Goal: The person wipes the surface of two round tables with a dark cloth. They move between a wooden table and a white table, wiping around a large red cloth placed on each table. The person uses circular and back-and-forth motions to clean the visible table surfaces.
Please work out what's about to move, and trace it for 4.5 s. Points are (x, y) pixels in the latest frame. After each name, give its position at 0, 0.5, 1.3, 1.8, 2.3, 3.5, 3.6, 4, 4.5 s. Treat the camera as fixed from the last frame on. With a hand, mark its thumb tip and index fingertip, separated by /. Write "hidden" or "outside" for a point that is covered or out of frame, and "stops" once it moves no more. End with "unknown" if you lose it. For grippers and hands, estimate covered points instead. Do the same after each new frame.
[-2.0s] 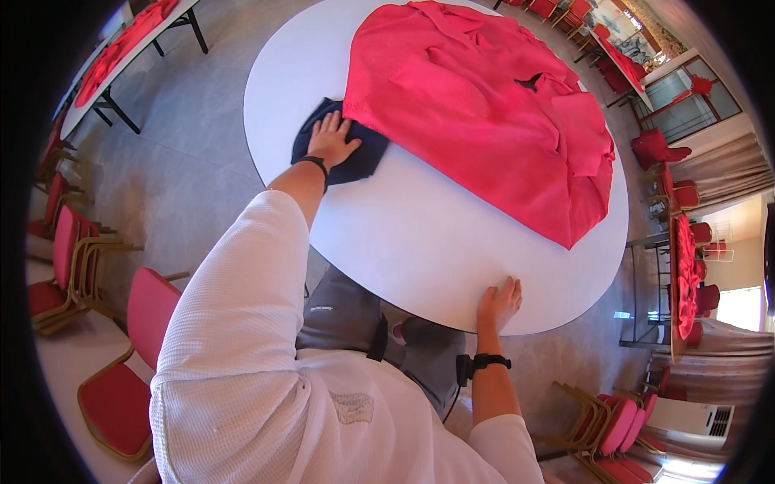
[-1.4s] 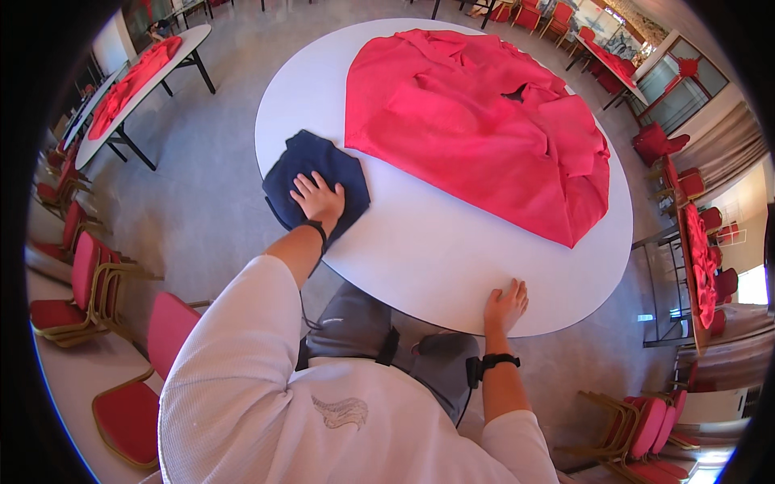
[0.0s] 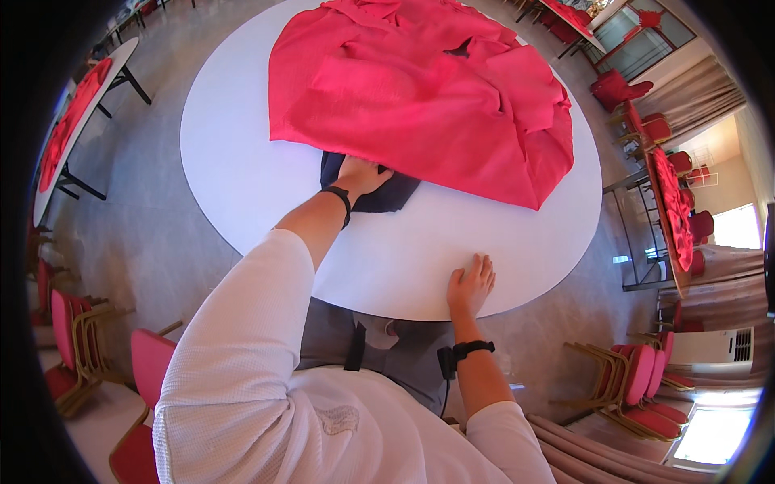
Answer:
dark navy wiping cloth: (369, 184) (327, 172) (337, 177) (437, 215) (425, 203) (295, 196) (319, 205) (393, 226) (264, 186)
left hand: (391, 173)/(389, 147) (346, 155)/(335, 133) (368, 160)/(354, 137) (458, 210)/(452, 186) (447, 192)/(441, 166) (314, 197)/(287, 177) (344, 209)/(318, 184) (401, 241)/(398, 205) (281, 186)/(257, 166)

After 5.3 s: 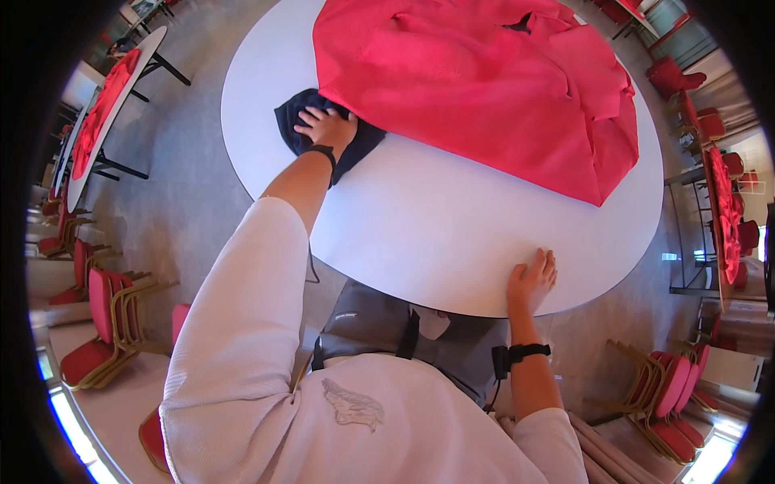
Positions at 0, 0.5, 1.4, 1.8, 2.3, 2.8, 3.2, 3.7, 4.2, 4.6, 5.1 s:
dark navy wiping cloth: (328, 134) (335, 124) (450, 189) (433, 197) (289, 170) (316, 184) (364, 193) (347, 189) (317, 190) (366, 202) (373, 204)
left hand: (352, 115)/(325, 108) (371, 112)/(341, 90) (478, 198)/(461, 166) (443, 211)/(440, 174) (309, 169)/(283, 152) (350, 179)/(316, 164) (403, 197)/(368, 171) (372, 200)/(351, 167) (345, 191)/(312, 171) (393, 218)/(373, 184) (396, 224)/(382, 187)

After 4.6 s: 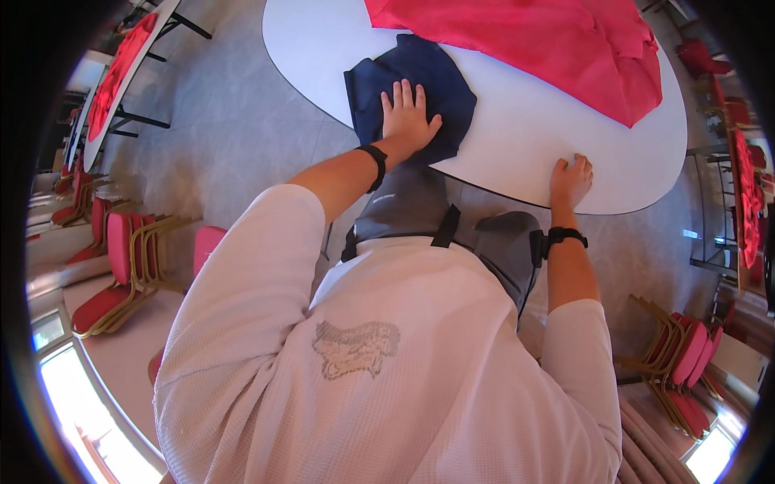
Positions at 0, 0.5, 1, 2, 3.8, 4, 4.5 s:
dark navy wiping cloth: (411, 100) (418, 102) (389, 89) (370, 87) (530, 148) stops
left hand: (436, 116)/(418, 85) (440, 121)/(427, 88) (406, 99)/(396, 69) (390, 91)/(375, 65) (524, 175)/(535, 140) (517, 166)/(524, 129) (523, 159)/(528, 127)
right hand: (567, 162)/(578, 155) (567, 163)/(578, 156) (568, 162)/(578, 155) (568, 162)/(579, 156) (530, 155)/(544, 137) (523, 152)/(538, 132) (529, 147)/(547, 130)

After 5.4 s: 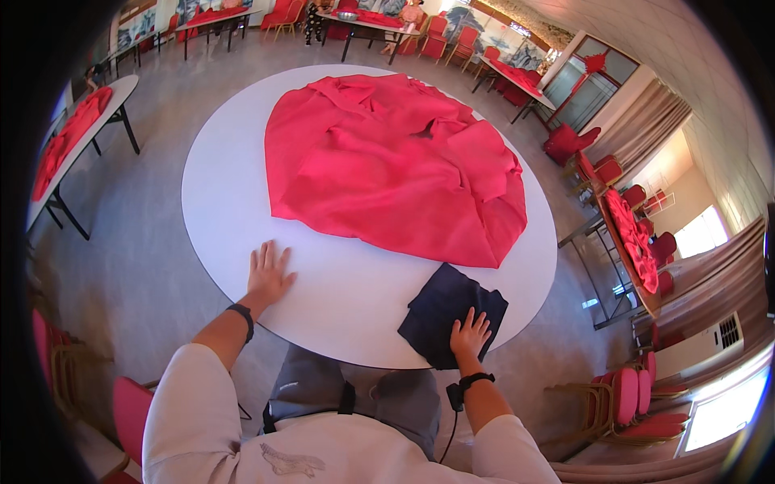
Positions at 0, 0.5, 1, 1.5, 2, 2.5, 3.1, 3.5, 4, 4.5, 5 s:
dark navy wiping cloth: (452, 315) (382, 285) (341, 291) (439, 304) (452, 299) (347, 291) (450, 302) (438, 299) (375, 301) (463, 308) (350, 311)
right hand: (455, 321)/(473, 307) (387, 280)/(405, 262) (345, 291)/(356, 266) (443, 304)/(453, 295) (455, 299)/(462, 295) (344, 287)/(351, 275) (456, 303)/(471, 289) (435, 296)/(456, 287) (382, 302)/(390, 276) (464, 310)/(483, 300) (353, 315)/(365, 286)

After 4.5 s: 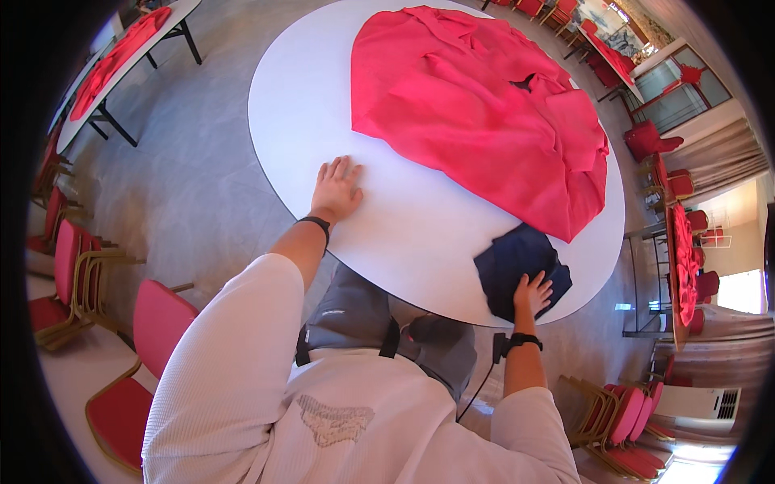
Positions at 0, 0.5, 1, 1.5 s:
dark navy wiping cloth: (522, 272) (414, 246) (516, 286) (489, 248)
right hand: (523, 274)/(543, 270) (415, 251)/(435, 224) (519, 295)/(538, 283) (489, 245)/(513, 239)

